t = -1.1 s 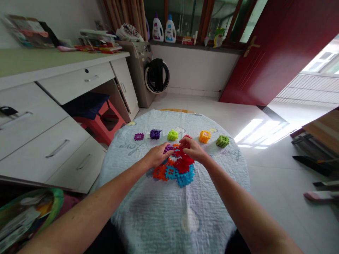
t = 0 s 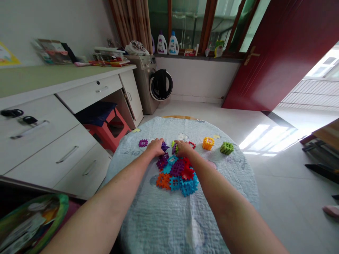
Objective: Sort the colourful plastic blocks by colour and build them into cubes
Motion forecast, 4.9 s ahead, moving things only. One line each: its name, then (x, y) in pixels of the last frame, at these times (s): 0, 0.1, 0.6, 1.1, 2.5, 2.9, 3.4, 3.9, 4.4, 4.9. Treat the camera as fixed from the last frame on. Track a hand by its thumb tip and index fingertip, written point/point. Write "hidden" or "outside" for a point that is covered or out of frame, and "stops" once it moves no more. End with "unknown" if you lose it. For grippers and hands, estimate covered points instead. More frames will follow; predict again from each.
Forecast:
dark purple block stack: (164, 147) (163, 145) (171, 157) (164, 158) hidden hidden hidden hidden hidden hidden
lime green block stack: (174, 147) (174, 145) (186, 151) (183, 157) (186, 172) (186, 172) (186, 172) (186, 172) (186, 172) hidden
yellow block stack: (208, 143) (208, 143) (208, 143) (208, 143) (204, 143) (191, 147) (187, 154) (177, 158) (175, 156) (175, 156)
olive green block stack: (227, 148) (227, 148) (227, 148) (227, 148) (227, 148) (227, 148) (227, 148) (226, 148) (224, 150) (189, 154)
left hand: (162, 153)/(163, 143) (162, 151)/(163, 143) (174, 164)/(173, 151) (166, 157)/(164, 145) (168, 162)/(167, 153) (176, 166)/(175, 152) (175, 157)/(173, 149) (171, 155)/(170, 148) (167, 160)/(168, 152) (174, 173)/(175, 161)
right hand: (177, 155)/(175, 142) (176, 154)/(173, 141) (184, 157)/(183, 148) (189, 157)/(186, 152) (203, 148)/(204, 142) (188, 154)/(190, 149) (184, 161)/(186, 148) (224, 152)/(229, 138) (222, 155)/(225, 145) (185, 160)/(189, 149)

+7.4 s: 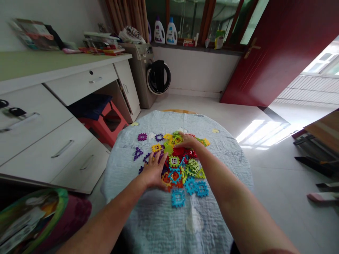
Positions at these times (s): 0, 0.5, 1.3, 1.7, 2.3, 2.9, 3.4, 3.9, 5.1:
pile of mixed colourful blocks: (177, 162) (178, 163) (170, 164) (174, 166) (178, 165) (181, 161) (180, 162) (181, 162) (182, 167)
left hand: (166, 190)/(167, 154) (170, 169)/(167, 147) (158, 146)/(155, 140) (169, 141)/(164, 137) (166, 190)/(159, 157) (179, 178)/(176, 152) (167, 157)/(167, 148) (173, 165)/(163, 147) (174, 201)/(175, 165)
right hand: (176, 149)/(178, 134) (180, 152)/(173, 148) (173, 152)/(170, 142) (187, 157)/(187, 156) (193, 181)/(202, 155) (182, 171)/(186, 151) (195, 155)/(195, 149) (188, 157)/(194, 146) (193, 198)/(194, 164)

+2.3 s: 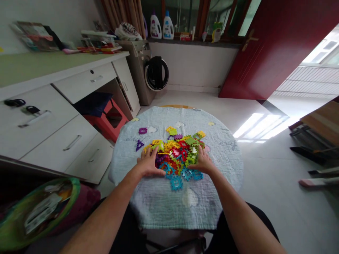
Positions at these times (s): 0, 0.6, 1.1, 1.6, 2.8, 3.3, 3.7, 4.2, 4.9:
pile of mixed colourful blocks: (175, 155) (177, 150) (177, 151) (178, 151) (179, 155) (177, 149) (168, 149) (168, 149) (169, 155)
left hand: (164, 174)/(158, 147) (176, 164)/(173, 142) (165, 147)/(165, 139) (171, 154)/(162, 138) (172, 183)/(173, 153) (176, 162)/(175, 143) (158, 150)/(160, 143) (163, 146)/(157, 137) (157, 151)/(157, 149)
right hand: (189, 167)/(197, 145) (178, 158)/(182, 141) (190, 144)/(190, 139) (184, 147)/(190, 137) (188, 180)/(190, 152) (179, 165)/(185, 145) (175, 141)/(172, 135) (172, 139)/(173, 131) (170, 132)/(171, 126)

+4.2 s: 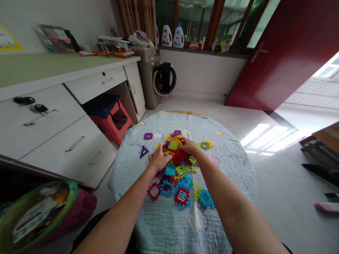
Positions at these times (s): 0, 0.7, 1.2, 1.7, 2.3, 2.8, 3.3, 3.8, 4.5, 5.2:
pile of mixed colourful blocks: (175, 159) (176, 167) (176, 171) (178, 171) (176, 175) (181, 176) (181, 176) (181, 176) (184, 178) (182, 171)
left hand: (170, 156)/(164, 145) (164, 160)/(163, 159) (163, 161)/(163, 150) (164, 162)/(172, 161) (171, 145)/(172, 138) (171, 149)/(173, 150) (155, 139)/(153, 135) (173, 147)/(173, 143) (177, 167)/(181, 161) (174, 185)/(169, 162)
right hand: (179, 148)/(180, 139) (177, 140)/(178, 133) (177, 153)/(173, 153) (189, 147)/(191, 142) (198, 174)/(191, 171) (212, 153)/(212, 148) (198, 153)/(195, 150) (216, 165)/(210, 158) (211, 171)/(205, 161) (204, 186)/(203, 165)

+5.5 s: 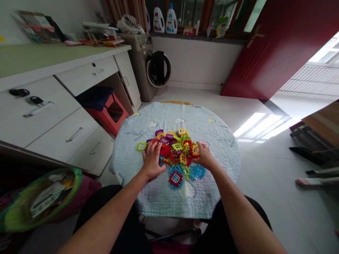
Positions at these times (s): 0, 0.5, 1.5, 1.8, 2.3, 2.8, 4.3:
left hand: (165, 165)/(162, 144) (181, 185)/(181, 157) (173, 164)/(175, 156) (156, 150)/(155, 144) (159, 143)/(161, 140) (181, 152)/(183, 146) (157, 153)/(161, 147)
right hand: (193, 161)/(195, 143) (198, 176)/(196, 150) (199, 154)/(193, 149) (197, 160)/(187, 146) (195, 152)/(188, 141) (196, 154)/(193, 156) (181, 160)/(176, 151)

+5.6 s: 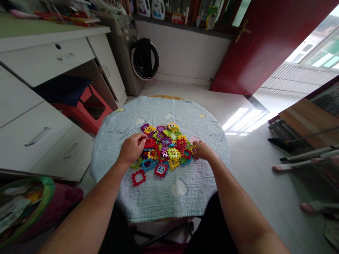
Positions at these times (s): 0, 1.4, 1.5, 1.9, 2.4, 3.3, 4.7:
yellow square tile: (194, 149) (200, 140) (201, 139) (189, 139) (189, 142) (191, 138) (191, 134)
left hand: (144, 140)/(147, 138) (143, 145)/(145, 140) (144, 145)/(146, 140) (144, 145)/(146, 140) (144, 145)/(146, 140) (142, 144)/(144, 138) (158, 149)/(159, 147)
right hand: (195, 156)/(193, 147) (198, 144)/(198, 139) (200, 141)/(202, 136) (188, 143)/(188, 134) (193, 151)/(192, 143) (190, 142)/(190, 133) (189, 137)/(189, 136)

